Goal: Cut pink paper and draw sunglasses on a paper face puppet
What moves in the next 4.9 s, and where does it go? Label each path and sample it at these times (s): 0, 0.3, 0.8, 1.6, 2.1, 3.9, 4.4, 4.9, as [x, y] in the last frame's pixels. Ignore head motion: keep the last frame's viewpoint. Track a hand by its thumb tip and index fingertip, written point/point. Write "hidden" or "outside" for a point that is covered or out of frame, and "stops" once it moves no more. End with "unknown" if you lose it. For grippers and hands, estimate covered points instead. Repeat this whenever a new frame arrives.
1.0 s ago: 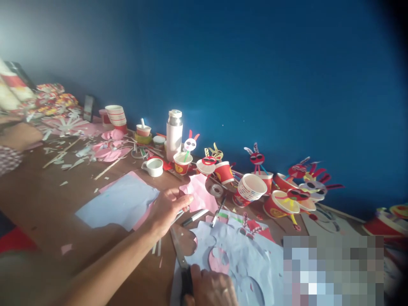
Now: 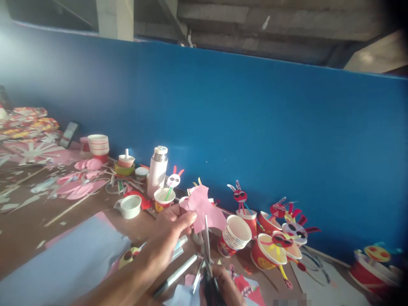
pink paper piece: [203, 211] [207, 214] [211, 218] [210, 217] [209, 218] [210, 222] [213, 226] [211, 227]
left hand: [198, 210]/[194, 219] [202, 215]/[199, 225] [206, 219]/[205, 228] [206, 218]/[206, 226] [205, 217]/[203, 231] [206, 224]/[205, 233] [208, 228]/[206, 235] [207, 229]/[207, 234]

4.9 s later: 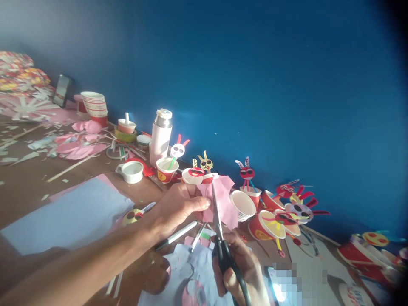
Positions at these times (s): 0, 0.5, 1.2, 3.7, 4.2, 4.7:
pink paper piece: [217, 201] [218, 205] [217, 210] [210, 218] [208, 220] [206, 221]
left hand: [213, 203]/[212, 208] [213, 210]/[211, 212] [210, 216]/[211, 217] [205, 223]/[204, 221] [201, 226]/[203, 225] [203, 226]/[203, 224]

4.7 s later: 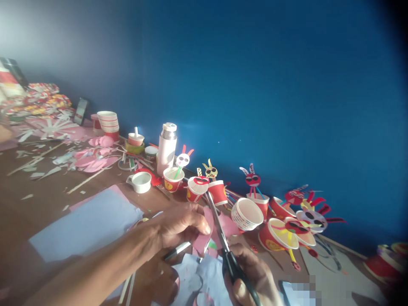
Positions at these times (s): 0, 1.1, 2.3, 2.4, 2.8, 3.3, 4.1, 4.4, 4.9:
black-handled scissors: [227, 250] outside outside [222, 304] [223, 297] [224, 297] [237, 288] [190, 287] outside
pink paper piece: [211, 228] [202, 218] [206, 217] [205, 218] [203, 216] [203, 216] [201, 219] [179, 229] [160, 266]
left hand: [208, 232]/[209, 230] [209, 213]/[207, 221] [214, 217]/[212, 222] [214, 217]/[212, 222] [217, 217]/[213, 226] [218, 218]/[210, 223] [214, 221]/[206, 229] [190, 228]/[185, 238] [174, 265]/[169, 280]
right hand: [234, 282]/[221, 262] outside/[210, 280] outside/[215, 276] outside/[216, 274] outside/[219, 273] outside/[222, 274] [236, 296]/[228, 268] [199, 297]/[193, 264] outside/[196, 287]

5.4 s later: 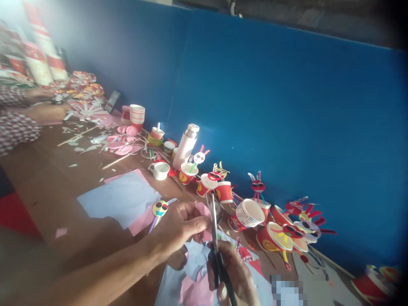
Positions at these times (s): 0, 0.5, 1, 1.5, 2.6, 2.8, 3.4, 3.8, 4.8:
black-handled scissors: [215, 247] [216, 244] [216, 242] [212, 241] [173, 235] [173, 226] [194, 238] stops
pink paper piece: [203, 218] [205, 219] [205, 219] [200, 217] [168, 205] [170, 204] [192, 215] [202, 222] [230, 203]
large scalloped pink paper offcut: [196, 292] [196, 292] [196, 292] [196, 292] [196, 292] [196, 292] [196, 292] [197, 294] [208, 252]
left hand: [214, 224]/[211, 229] [213, 223]/[210, 227] [213, 219]/[210, 226] [211, 219]/[203, 226] [174, 203]/[167, 211] [176, 203]/[167, 211] [196, 215]/[191, 224] [208, 225]/[202, 231] [240, 207]/[234, 213]
right hand: [217, 277]/[208, 249] [219, 269]/[209, 246] [221, 275]/[211, 251] [219, 273]/[208, 252] [167, 260]/[168, 253] [159, 250]/[162, 248] [219, 266]/[215, 262] [217, 288]/[217, 286] [231, 221]/[235, 212]

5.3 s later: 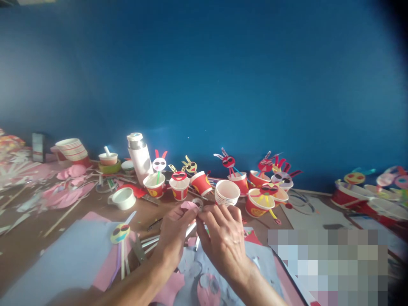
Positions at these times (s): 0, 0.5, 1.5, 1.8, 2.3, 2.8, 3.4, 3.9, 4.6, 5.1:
black-handled scissors: [140, 253] [140, 253] [140, 253] [140, 253] [140, 253] [140, 253] [140, 253] [140, 253] [140, 253] [121, 286]
pink paper piece: [190, 208] [189, 208] [203, 242] [202, 232] [206, 217] [205, 236] [203, 236] [106, 227] [110, 238] [121, 238]
large scalloped pink paper offcut: [170, 288] [170, 288] [170, 288] [170, 288] [170, 288] [170, 288] [170, 288] [170, 288] outside outside
left hand: [199, 207]/[197, 215] [199, 208]/[198, 216] [201, 243]/[200, 248] [202, 226]/[199, 234] [204, 217]/[201, 224] [204, 240]/[207, 248] [202, 240]/[204, 248] [109, 231]/[111, 235] [112, 241]/[113, 245] [122, 242]/[126, 244]
right hand: [200, 218]/[199, 221] [200, 213]/[200, 220] [221, 246]/[215, 247] [212, 224]/[213, 225] [205, 211]/[205, 217] [205, 231]/[208, 238] [203, 227]/[205, 237] [168, 252]/[167, 269] outside [148, 291]/[154, 280]

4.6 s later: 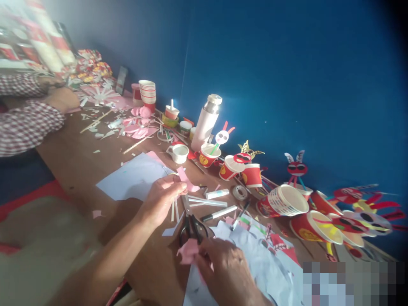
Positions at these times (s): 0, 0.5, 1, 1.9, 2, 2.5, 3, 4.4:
black-handled scissors: [189, 219] [187, 221] [254, 229] [276, 221] [275, 220] [274, 221] stops
pink paper piece: [187, 181] [191, 185] [215, 177] [271, 176] [270, 177] stops
large scalloped pink paper offcut: [191, 252] [183, 258] stops
left hand: [188, 184]/[188, 188] [192, 189]/[195, 193] [214, 179]/[216, 187] [272, 183]/[273, 190] [270, 184]/[272, 190] [268, 183]/[270, 190] [269, 184]/[271, 190] [268, 188]/[271, 191]
right hand: [201, 255]/[199, 259] [190, 233]/[193, 227] [267, 257]/[244, 228] [294, 258]/[263, 211] [291, 257]/[263, 211] [292, 255]/[265, 212] [292, 255]/[260, 213] [289, 255]/[259, 218]

